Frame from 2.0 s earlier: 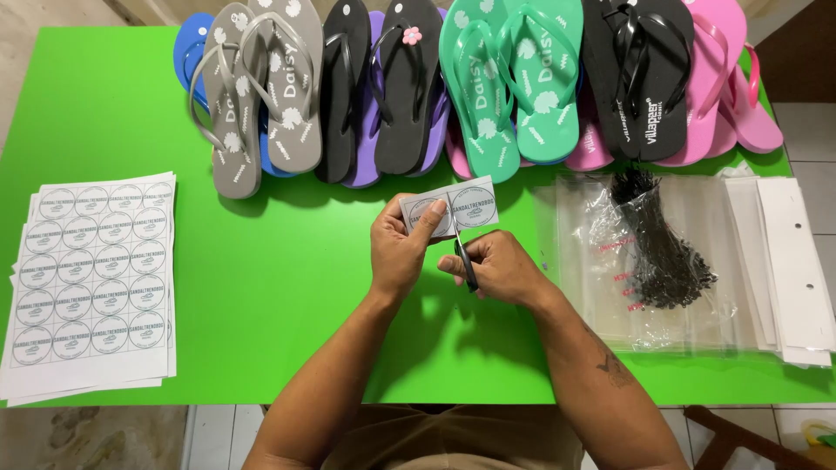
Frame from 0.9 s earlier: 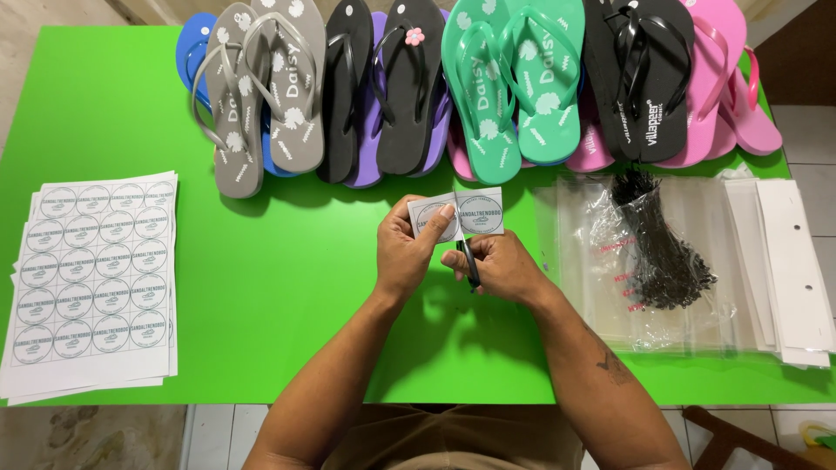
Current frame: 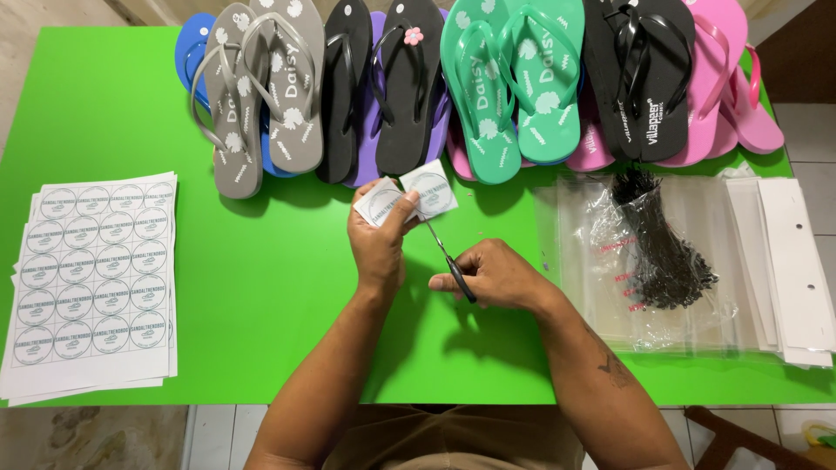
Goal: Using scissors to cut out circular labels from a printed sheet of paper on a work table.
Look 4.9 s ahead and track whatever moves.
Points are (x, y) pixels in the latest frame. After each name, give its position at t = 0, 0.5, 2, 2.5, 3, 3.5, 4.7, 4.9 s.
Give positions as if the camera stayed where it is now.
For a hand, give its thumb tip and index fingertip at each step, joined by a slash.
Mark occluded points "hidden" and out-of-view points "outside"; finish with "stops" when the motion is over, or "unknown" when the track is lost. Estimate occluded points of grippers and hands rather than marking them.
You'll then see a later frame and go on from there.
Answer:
black-handled scissors: (451, 264) (509, 219) (470, 236) (460, 249) stops
square paper label with round logo: (378, 204) (425, 220) (424, 195) stops
square paper label with round logo: (428, 191) (458, 245) (417, 262) stops
left hand: (414, 191)/(391, 181) (455, 234)/(446, 220) (425, 198)/(419, 209) stops
right hand: (432, 285)/(460, 298) (461, 226)/(487, 200) (454, 246)/(443, 243) (440, 261)/(446, 277) (441, 259)/(449, 281) stops

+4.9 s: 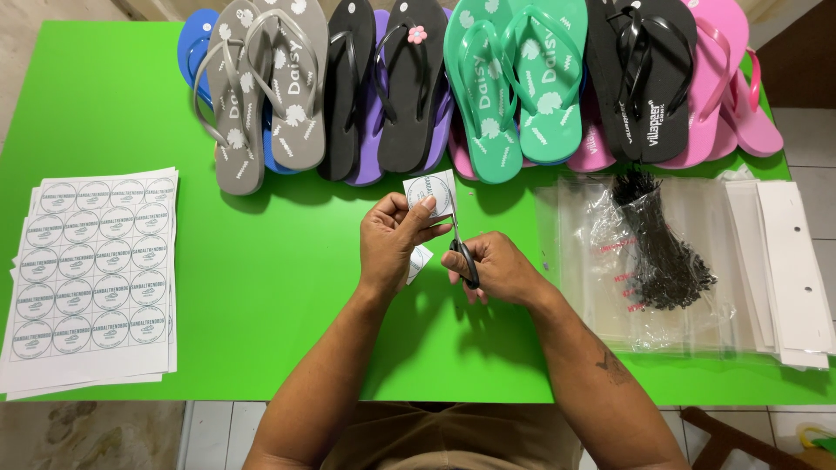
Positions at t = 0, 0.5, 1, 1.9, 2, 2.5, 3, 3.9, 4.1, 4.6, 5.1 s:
square paper label with round logo: (430, 196) (428, 196) (425, 199) (426, 205) (426, 205) (427, 207) (427, 208) (428, 214) stops
left hand: (432, 198)/(422, 210) (430, 198)/(420, 210) (424, 193)/(421, 193) (432, 200)/(429, 204) stops

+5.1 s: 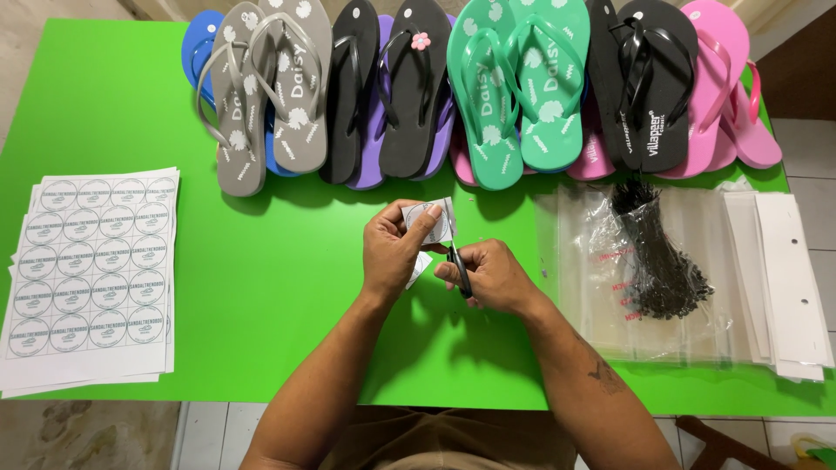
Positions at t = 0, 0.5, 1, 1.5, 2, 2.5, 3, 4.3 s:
black-handled scissors: (456, 257) (456, 258) (455, 257) (455, 255) (455, 254) (489, 230) (523, 215) (503, 223)
square paper label with round logo: (427, 222) (427, 224) (425, 224) (426, 223) (424, 225) (416, 217) (445, 228) (467, 243)
thin white paper strip: hidden hidden hidden hidden hidden (404, 195) (424, 207) (446, 231)
left hand: (437, 209)/(433, 210) (439, 211)/(435, 211) (439, 211)/(433, 211) (439, 211)/(433, 209) (439, 207)/(434, 208) (421, 203)/(417, 206) (446, 216)/(443, 214) (454, 237)/(441, 215)
right hand: (434, 267)/(451, 289) (435, 268)/(450, 289) (433, 266)/(448, 288) (429, 265)/(449, 289) (433, 260)/(451, 293) (451, 253)/(450, 244) (485, 210)/(501, 206) (460, 224)/(493, 207)

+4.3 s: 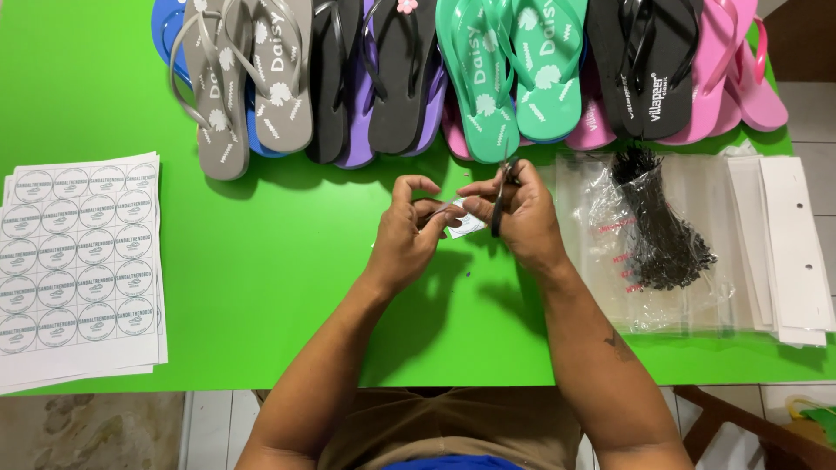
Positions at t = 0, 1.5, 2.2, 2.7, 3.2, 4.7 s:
black-handled scissors: (500, 198) (481, 206) (473, 213) (516, 188) (507, 199) (507, 201)
square paper label with round logo: (464, 219) (441, 223) stops
square paper label with round logo: hidden (401, 243) (381, 195) (400, 189) (438, 199) (439, 192)
thin white paper strip: (441, 208) hidden (495, 220) stops
left hand: (451, 215)/(436, 192) (396, 232)/(370, 215) (400, 209)/(381, 194) (424, 194)/(411, 182) (456, 215)/(436, 177) (449, 198)/(440, 203)
right hand: (456, 201)/(490, 182) (471, 216)/(493, 190) (457, 230)/(476, 206) (476, 191)/(513, 176) (466, 205)/(497, 189) (466, 204)/(493, 190)

